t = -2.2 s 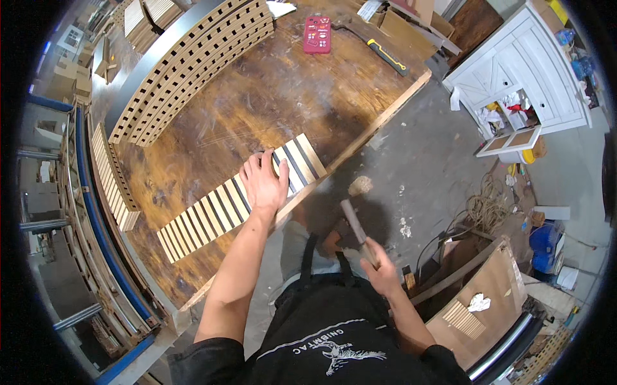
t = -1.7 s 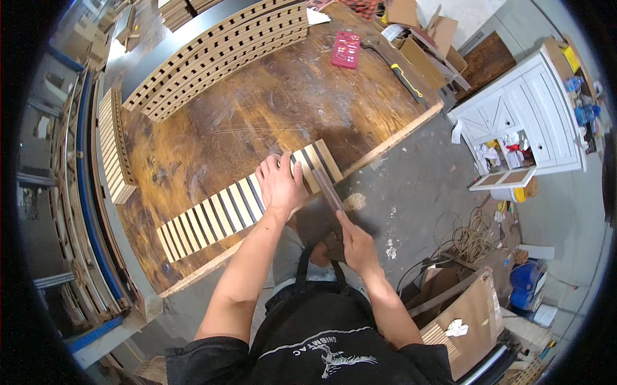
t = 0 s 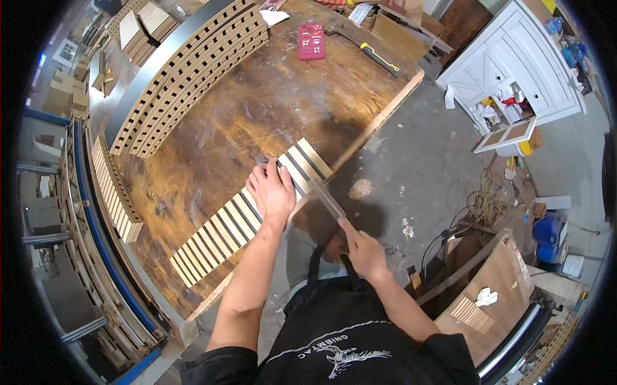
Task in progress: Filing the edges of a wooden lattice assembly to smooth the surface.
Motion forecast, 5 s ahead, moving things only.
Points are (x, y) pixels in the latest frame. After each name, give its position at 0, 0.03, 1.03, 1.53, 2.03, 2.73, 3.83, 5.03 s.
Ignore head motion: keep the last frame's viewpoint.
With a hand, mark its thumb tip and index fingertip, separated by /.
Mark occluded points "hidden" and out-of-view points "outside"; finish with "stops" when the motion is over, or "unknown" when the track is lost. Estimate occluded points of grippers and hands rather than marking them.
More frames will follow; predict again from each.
flat metal file with wooden handle: (332, 206) (332, 206) (324, 178) (304, 157) (376, 221) (298, 171) (326, 207) (318, 204)
right hand: (341, 224)/(331, 205) (345, 229)/(335, 211) (345, 206)/(342, 187) (324, 187)/(319, 170) (383, 249)/(384, 232) (319, 203)/(313, 184) (341, 232)/(335, 214) (334, 229)/(328, 207)

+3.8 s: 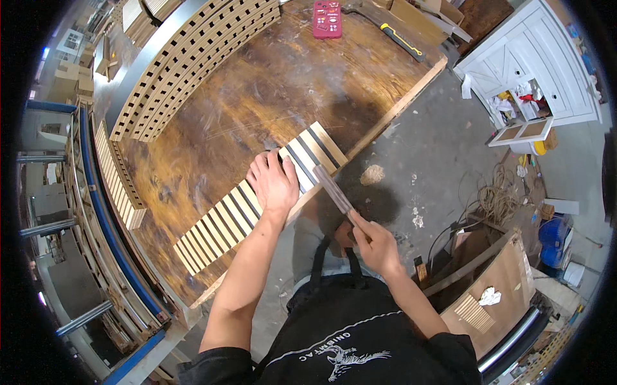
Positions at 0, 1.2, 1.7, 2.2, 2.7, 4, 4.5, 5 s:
flat metal file with wooden handle: (336, 195) (328, 192) (323, 186) (301, 161) (295, 150) (290, 156) stops
left hand: (287, 160)/(276, 150) (277, 157)/(273, 150) (279, 158)/(275, 151) (278, 156)/(274, 150) (279, 157)/(274, 149) (273, 164)/(267, 154) stops
right hand: (351, 222)/(346, 203) (344, 219)/(339, 195) (339, 211)/(333, 190) (327, 197)/(321, 174) (321, 188)/(315, 164) (317, 196)/(310, 174) stops

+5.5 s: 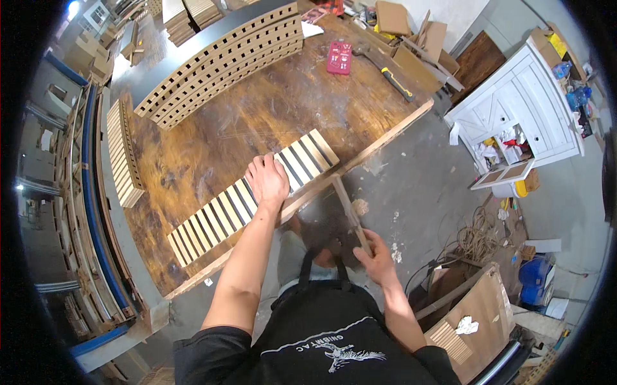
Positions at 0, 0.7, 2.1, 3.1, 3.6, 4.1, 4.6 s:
flat metal file with wooden handle: (350, 214) (308, 187) (358, 218) (294, 179) (335, 217) (301, 197) (287, 175)
left hand: (278, 163)/(271, 154) (280, 175)/(265, 164) (278, 175)/(263, 164) (268, 180)/(262, 169) stops
right hand: (356, 249)/(357, 233) (325, 211)/(319, 194) (363, 246)/(366, 230) (310, 204)/(306, 191) (344, 244)/(344, 225) (315, 222)/(309, 201) (307, 209)/(304, 192)

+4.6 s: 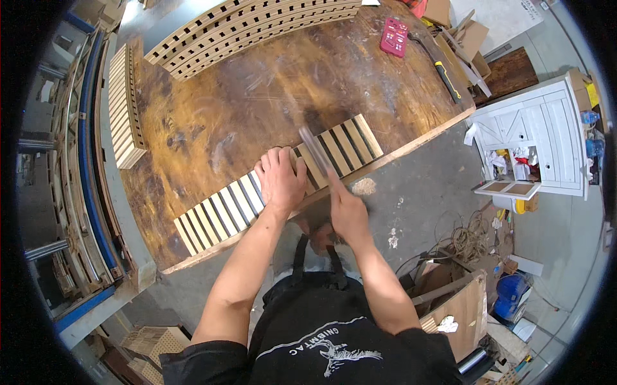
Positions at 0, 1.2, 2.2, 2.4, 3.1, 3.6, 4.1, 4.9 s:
flat metal file with wooden handle: (319, 156) (347, 160) (308, 155) (329, 194) (366, 209) (321, 196) (315, 184) (336, 225)
left hand: (299, 159)/(288, 148) (293, 160)/(286, 153) (285, 165)/(278, 156) (284, 165)/(278, 157) (284, 163)/(277, 156) (286, 163)/(279, 156) (288, 164)/(280, 155) (282, 162)/(275, 154)
right hand: (337, 197)/(336, 178) (365, 204)/(362, 183) (327, 197)/(325, 178) (341, 223)/(339, 204) (363, 247)/(366, 227) (337, 227)/(336, 204) (330, 215)/(330, 195) (348, 255)/(352, 236)

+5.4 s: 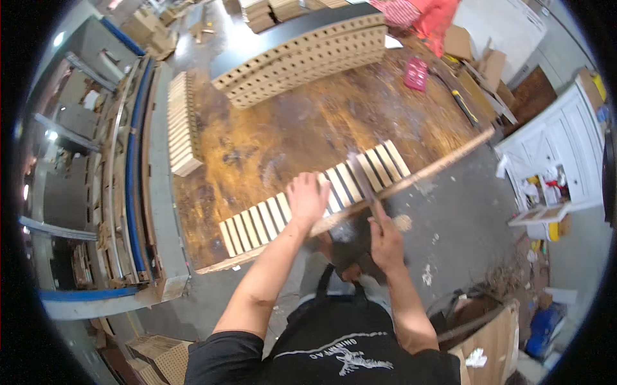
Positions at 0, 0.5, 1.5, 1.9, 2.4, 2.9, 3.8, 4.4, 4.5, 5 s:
flat metal file with wooden handle: (364, 185) (352, 208) (381, 236) (344, 211) (346, 214) (347, 215) (341, 196) (342, 216) (343, 216) (369, 254)
left hand: (326, 183)/(317, 174) (319, 184)/(316, 175) (315, 182)/(314, 174) (315, 183)/(313, 174) (316, 185)/(314, 175) (316, 184)/(315, 175) (309, 186)/(301, 178) stops
right hand: (376, 223)/(379, 201) (362, 235)/(360, 219) (383, 265)/(388, 246) (356, 245)/(355, 226) (355, 242)/(355, 222) (357, 242)/(356, 223) (354, 232)/(353, 214) (353, 246)/(351, 227) (353, 246)/(351, 227) (379, 281)/(383, 262)

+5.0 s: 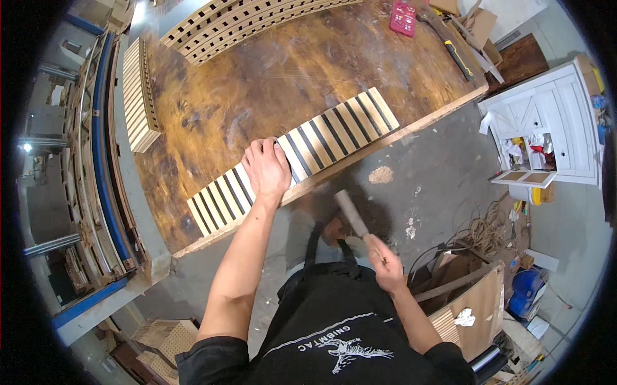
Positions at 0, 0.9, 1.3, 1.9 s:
flat metal file with wooden handle: (355, 218) (306, 156) (296, 136) (325, 178)
right hand: (368, 249)/(371, 228) (331, 201)/(325, 175) (322, 175)/(317, 152) (346, 214)/(345, 193)

